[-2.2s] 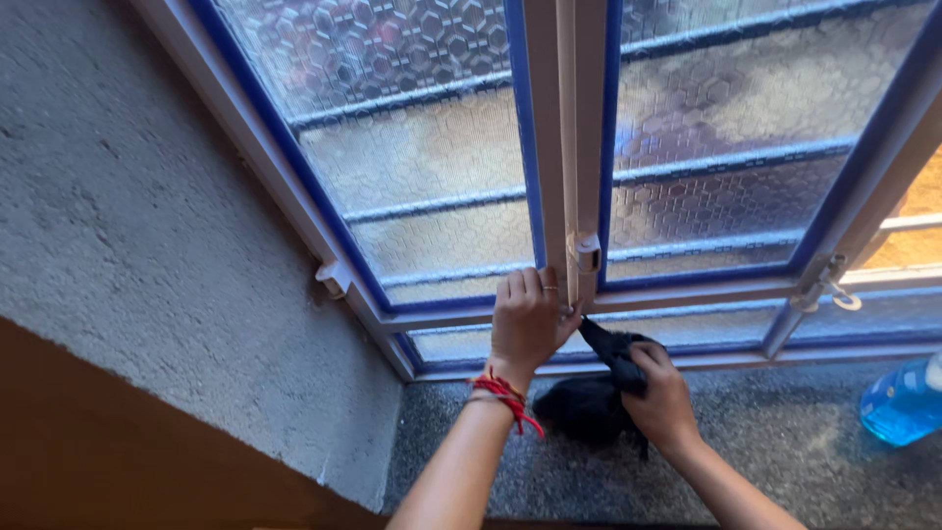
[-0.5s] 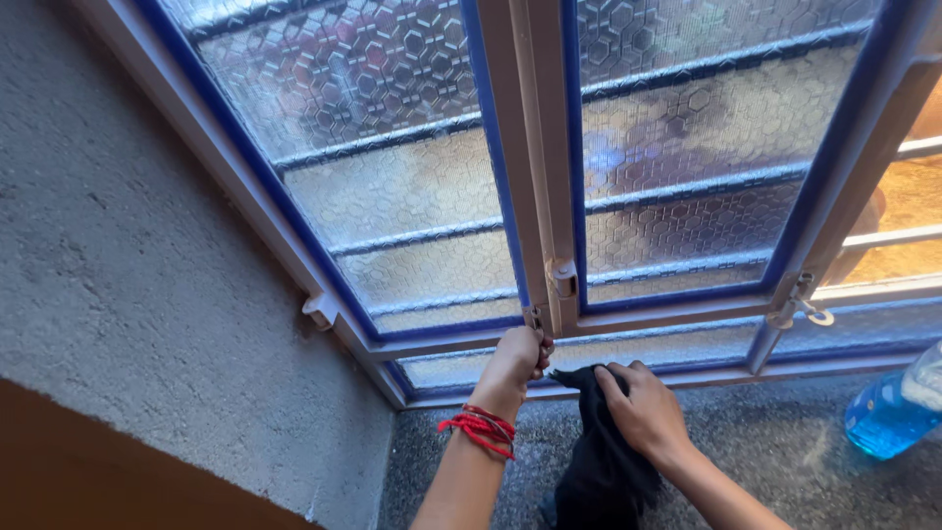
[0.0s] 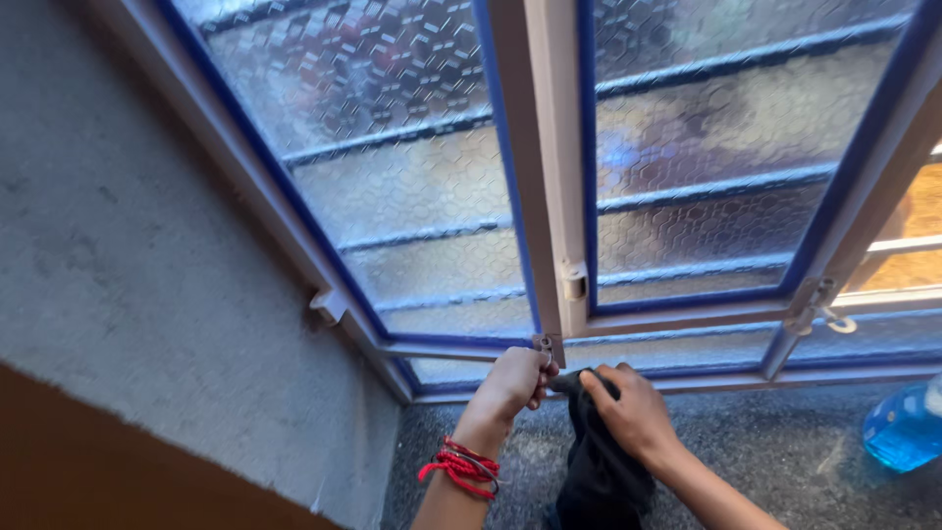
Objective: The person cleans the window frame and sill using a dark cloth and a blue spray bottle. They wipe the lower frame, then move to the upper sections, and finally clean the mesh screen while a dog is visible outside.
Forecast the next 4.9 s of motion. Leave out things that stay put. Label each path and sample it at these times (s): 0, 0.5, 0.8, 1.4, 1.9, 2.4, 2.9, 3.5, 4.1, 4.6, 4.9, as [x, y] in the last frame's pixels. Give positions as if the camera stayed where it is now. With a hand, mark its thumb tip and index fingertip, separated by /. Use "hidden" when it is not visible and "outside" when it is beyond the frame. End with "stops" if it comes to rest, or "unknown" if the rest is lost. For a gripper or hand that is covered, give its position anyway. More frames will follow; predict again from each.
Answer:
dark cloth: [601, 449] [607, 465] [644, 474] [612, 447] [600, 419] [574, 384] [548, 369] [550, 376] [556, 401] [552, 389] [544, 401]
blue patterned glass window panel: [386, 162] [382, 208] [377, 241] [223, 282] [202, 330] stops
left hand: [546, 358]/[554, 376] [515, 440]/[524, 467] [649, 413]/[641, 383] [465, 396]/[447, 387] [476, 378]/[462, 366] [514, 341]/[512, 331] [514, 345]/[507, 332] [512, 352]/[505, 325] stops
right hand: [586, 373]/[595, 371] [594, 389]/[602, 382] [601, 395]/[601, 378] [595, 401]/[592, 381] [600, 405]/[590, 387] [568, 367]/[560, 331] [563, 337]/[573, 336] [562, 337]/[556, 341] [566, 335]/[588, 347] [564, 337]/[578, 348] [546, 336]/[566, 350]

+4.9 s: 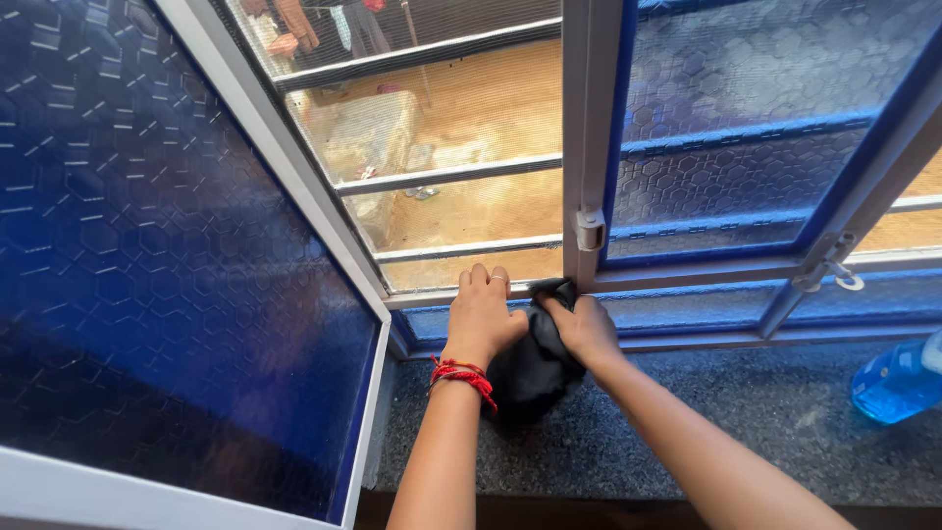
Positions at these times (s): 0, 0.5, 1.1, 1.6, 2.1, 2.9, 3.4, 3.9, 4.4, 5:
dark cloth: [536, 362] [542, 334] [521, 301] [458, 331] [444, 345] [424, 336] [485, 295] [436, 320] [491, 300] [493, 307]
left hand: [514, 311]/[503, 289] [541, 344]/[521, 324] [493, 275]/[487, 271] [420, 265]/[423, 265] [409, 258]/[414, 258] [378, 267]/[387, 258] [408, 276]/[414, 268] [406, 289]/[414, 280] [402, 251]/[414, 241] [397, 255]/[410, 258]
right hand: [543, 295]/[561, 311] [560, 304]/[541, 307] [525, 289]/[513, 250] [448, 291]/[439, 272] [428, 291]/[425, 273] [396, 296]/[395, 281] [488, 282]/[472, 264] [398, 295]/[394, 281] [439, 294]/[431, 276] [505, 297]/[495, 275]

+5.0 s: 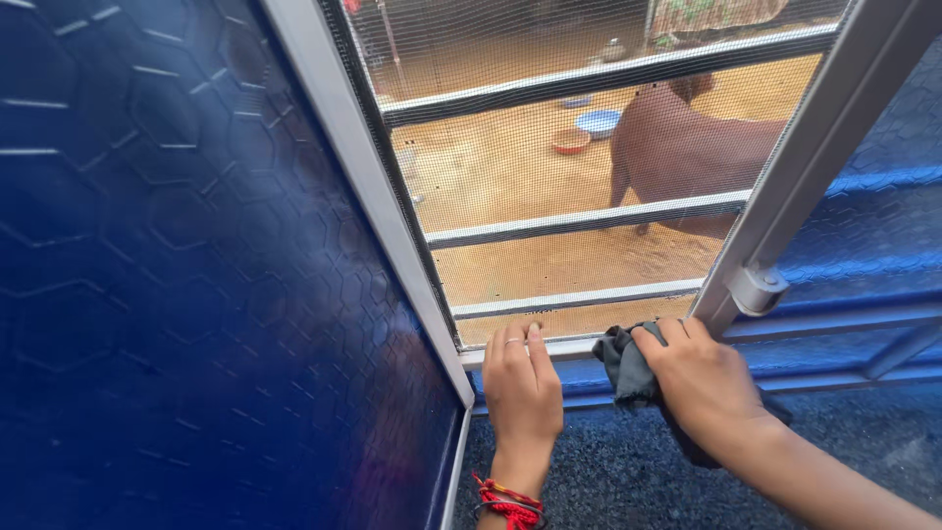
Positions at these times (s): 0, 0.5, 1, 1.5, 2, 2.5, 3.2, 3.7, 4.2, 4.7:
dark cloth: [642, 377] [566, 418] [648, 380] [622, 384] [627, 392] [614, 391] [703, 384] [615, 361] [637, 356] [644, 266]
left hand: [530, 326]/[535, 324] [527, 344]/[522, 340] [655, 381]/[622, 336] [718, 383]/[702, 348] [717, 386]/[718, 333] [701, 392]/[694, 340] [660, 364]/[620, 347] [552, 341]/[549, 351] [542, 339]/[540, 354] [525, 233]/[508, 202]
right hand: [659, 362]/[635, 332] [570, 393]/[556, 357] [675, 449]/[681, 368] [739, 472]/[736, 414] [734, 487]/[724, 466] [705, 481]/[697, 466] [685, 415]/[695, 352] [623, 373]/[618, 345] [655, 387]/[653, 365] [684, 285]/[662, 242]

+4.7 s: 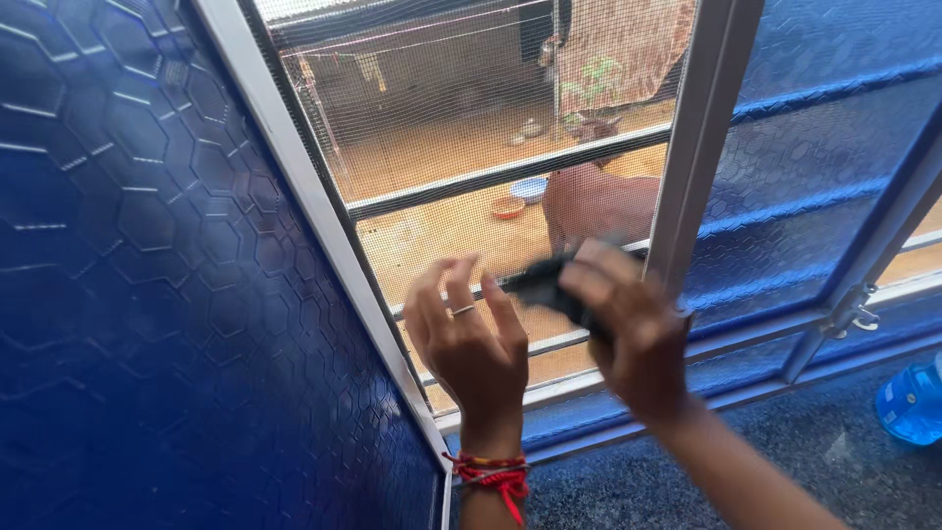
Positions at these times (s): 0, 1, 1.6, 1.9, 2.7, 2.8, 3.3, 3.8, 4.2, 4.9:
dark cloth: [567, 291] [566, 286] [547, 295] outside outside [505, 144] outside outside [567, 272] [606, 214]
left hand: [486, 279]/[472, 259] [470, 185]/[396, 95] [440, 149]/[393, 35] [425, 170]/[387, 74] [413, 160]/[381, 87] [410, 157]/[376, 76] outside outside outside outside
right hand: [596, 302]/[573, 273] [529, 327]/[534, 306] [528, 316]/[496, 282] outside outside [479, 207]/[451, 152] outside outside [513, 278]/[496, 256] [554, 193]/[586, 137]

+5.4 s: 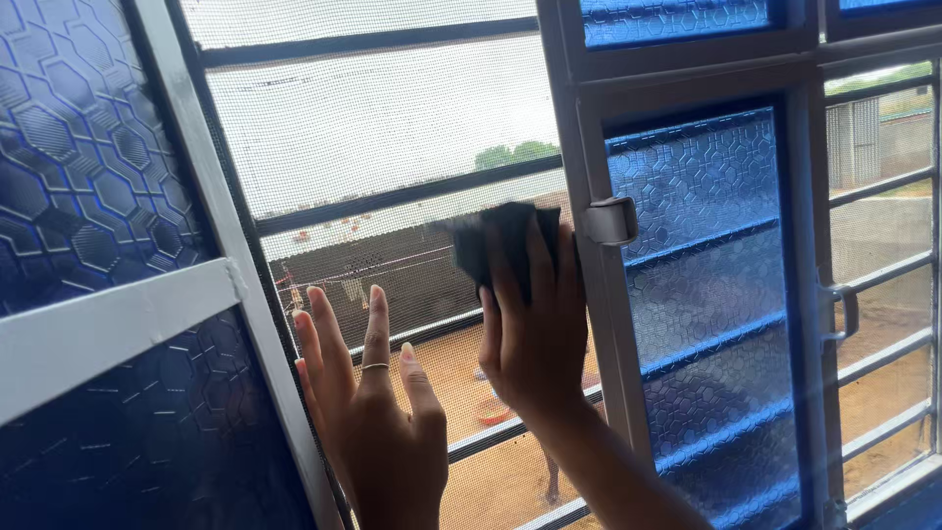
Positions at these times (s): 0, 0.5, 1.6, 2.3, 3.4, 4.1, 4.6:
dark cloth: [506, 247] [495, 324] [490, 466] [481, 422] [417, 72] [298, 38] outside
left hand: [403, 363]/[371, 294] [401, 368]/[370, 301] [387, 339]/[331, 294] [381, 352]/[308, 307] [339, 191]/[249, 143] [308, 180]/[182, 144] [288, 184]/[185, 148]
right hand: [490, 294]/[496, 241] [483, 378]/[473, 328] [487, 529]/[450, 510] [487, 496]/[443, 486] [392, 139]/[360, 67] [310, 127]/[259, 71] outside

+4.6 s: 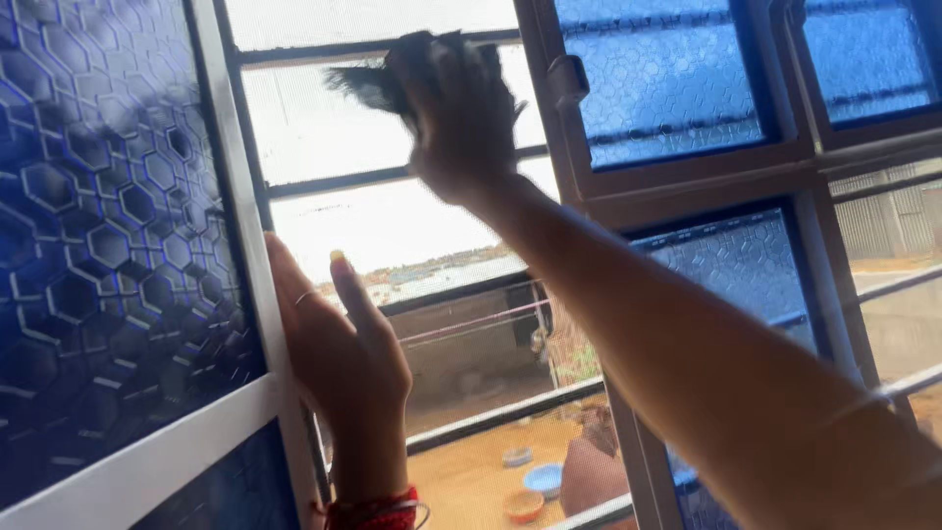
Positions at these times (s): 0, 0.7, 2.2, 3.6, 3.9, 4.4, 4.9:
dark cloth: [427, 79] [390, 36] [394, 207] [461, 290] [470, 376] [383, 207] [354, 502]
left hand: [338, 262]/[265, 240] [347, 156]/[275, 136] [325, 35]/[293, 40] [375, 367]/[345, 328] [379, 365]/[349, 329] [408, 352]/[393, 316] [439, 372]/[445, 351]
right hand: [406, 113]/[386, 59] [365, 95]/[345, 20] [388, 258]/[332, 235] [481, 329]/[450, 274] [470, 447]/[428, 403] [381, 235]/[347, 192] [415, 502]/[371, 491]

